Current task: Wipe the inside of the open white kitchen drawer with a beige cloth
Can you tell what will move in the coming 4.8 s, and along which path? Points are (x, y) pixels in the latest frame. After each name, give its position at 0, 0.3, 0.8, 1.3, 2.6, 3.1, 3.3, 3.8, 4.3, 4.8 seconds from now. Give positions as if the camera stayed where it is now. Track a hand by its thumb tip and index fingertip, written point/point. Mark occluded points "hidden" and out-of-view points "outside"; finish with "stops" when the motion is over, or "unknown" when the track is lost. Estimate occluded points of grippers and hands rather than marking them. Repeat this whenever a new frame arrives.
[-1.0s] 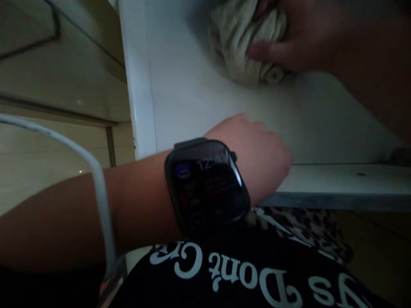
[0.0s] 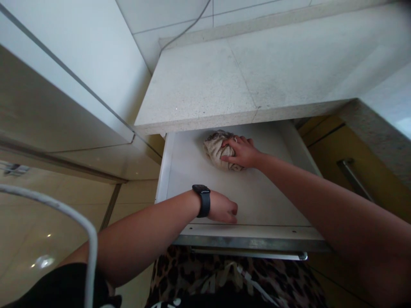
left hand: (238, 222)/(235, 215) (240, 224)/(235, 216) (239, 223)/(234, 215) (240, 224)/(234, 216) (241, 229)/(234, 224) stops

